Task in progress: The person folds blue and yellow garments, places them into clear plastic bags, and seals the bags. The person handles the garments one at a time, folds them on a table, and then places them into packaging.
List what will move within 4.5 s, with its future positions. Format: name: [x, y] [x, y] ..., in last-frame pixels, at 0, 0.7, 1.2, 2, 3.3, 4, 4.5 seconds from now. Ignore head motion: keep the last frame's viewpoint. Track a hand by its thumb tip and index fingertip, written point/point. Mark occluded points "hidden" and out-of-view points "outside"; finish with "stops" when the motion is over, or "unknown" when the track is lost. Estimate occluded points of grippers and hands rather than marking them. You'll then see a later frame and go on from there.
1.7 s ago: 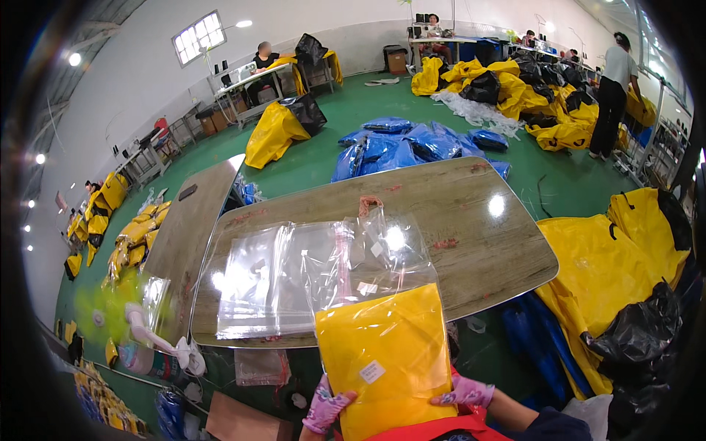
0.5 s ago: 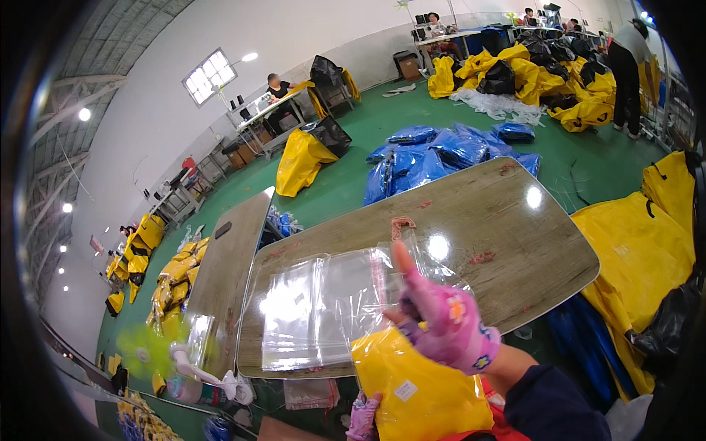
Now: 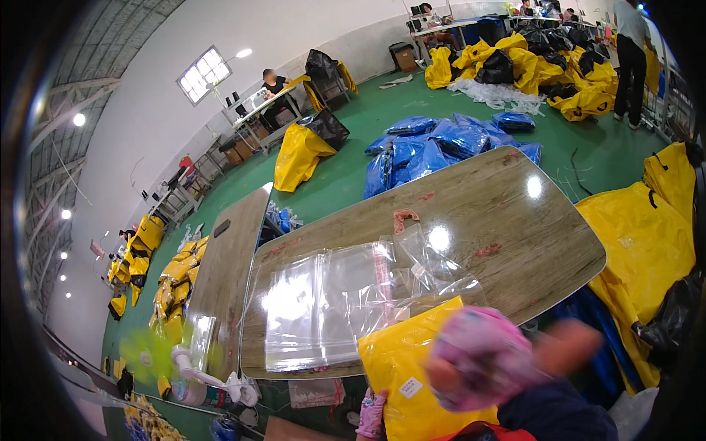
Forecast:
folded yellow garment in clear bag: [419, 375] [427, 376] [430, 374] [425, 384] [435, 387] [438, 387] [373, 328]
left hand: [380, 390]/[388, 384] [384, 388]/[388, 382] [387, 387]/[389, 380] [376, 389]/[371, 371] outside/[400, 424] outside/[412, 424] [446, 405]/[434, 389]
right hand: [416, 365]/[436, 334] [426, 291]/[514, 178] [416, 295]/[435, 201] [460, 366]/[456, 354] [483, 431]/[485, 390] [490, 437]/[494, 388] [495, 343]/[492, 307]

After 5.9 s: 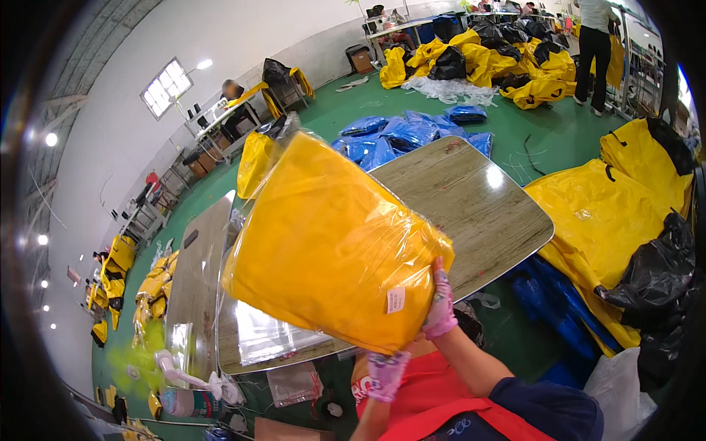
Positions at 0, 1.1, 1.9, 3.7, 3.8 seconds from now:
folded yellow garment in clear bag: [336, 245] [350, 356] [389, 335] [359, 319] [363, 319]
left hand: [416, 347]/[403, 330] [232, 346]/[255, 339] [302, 270]/[315, 279] [270, 328]/[271, 320] [275, 334]/[274, 328]
right hand: [441, 259]/[417, 252] [394, 260]/[387, 257] [346, 311]/[343, 283] [394, 246]/[382, 248] [400, 254]/[389, 254]

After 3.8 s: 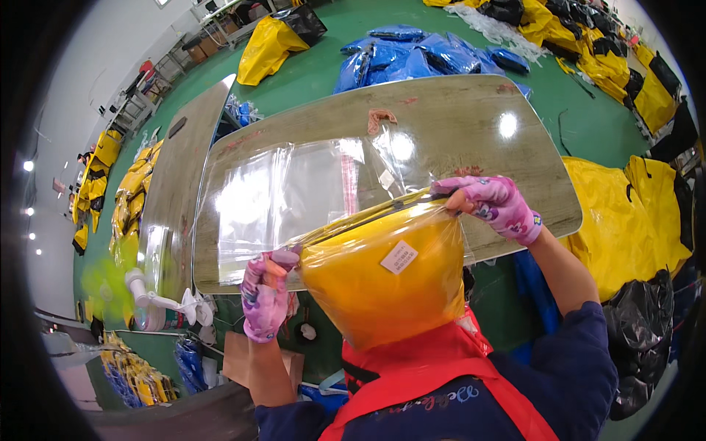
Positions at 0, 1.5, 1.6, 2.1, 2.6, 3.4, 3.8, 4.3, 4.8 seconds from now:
folded yellow garment in clear bag: [386, 268] [355, 74] [380, 34] [410, 66] stops
left hand: [272, 273]/[273, 268] [250, 264]/[235, 249] [289, 263]/[271, 247] [308, 125]/[303, 114] [311, 250]/[294, 233] [311, 250]/[295, 235] [309, 254]/[294, 239] [308, 253]/[295, 239] [312, 248]/[299, 234]
right hand: [463, 207]/[448, 202] [459, 87]/[454, 84] [464, 107]/[462, 104] [415, 76]/[404, 57] [503, 214]/[516, 199] [501, 213]/[513, 200] [445, 196]/[448, 160] [521, 209]/[541, 197] [515, 227]/[526, 215]

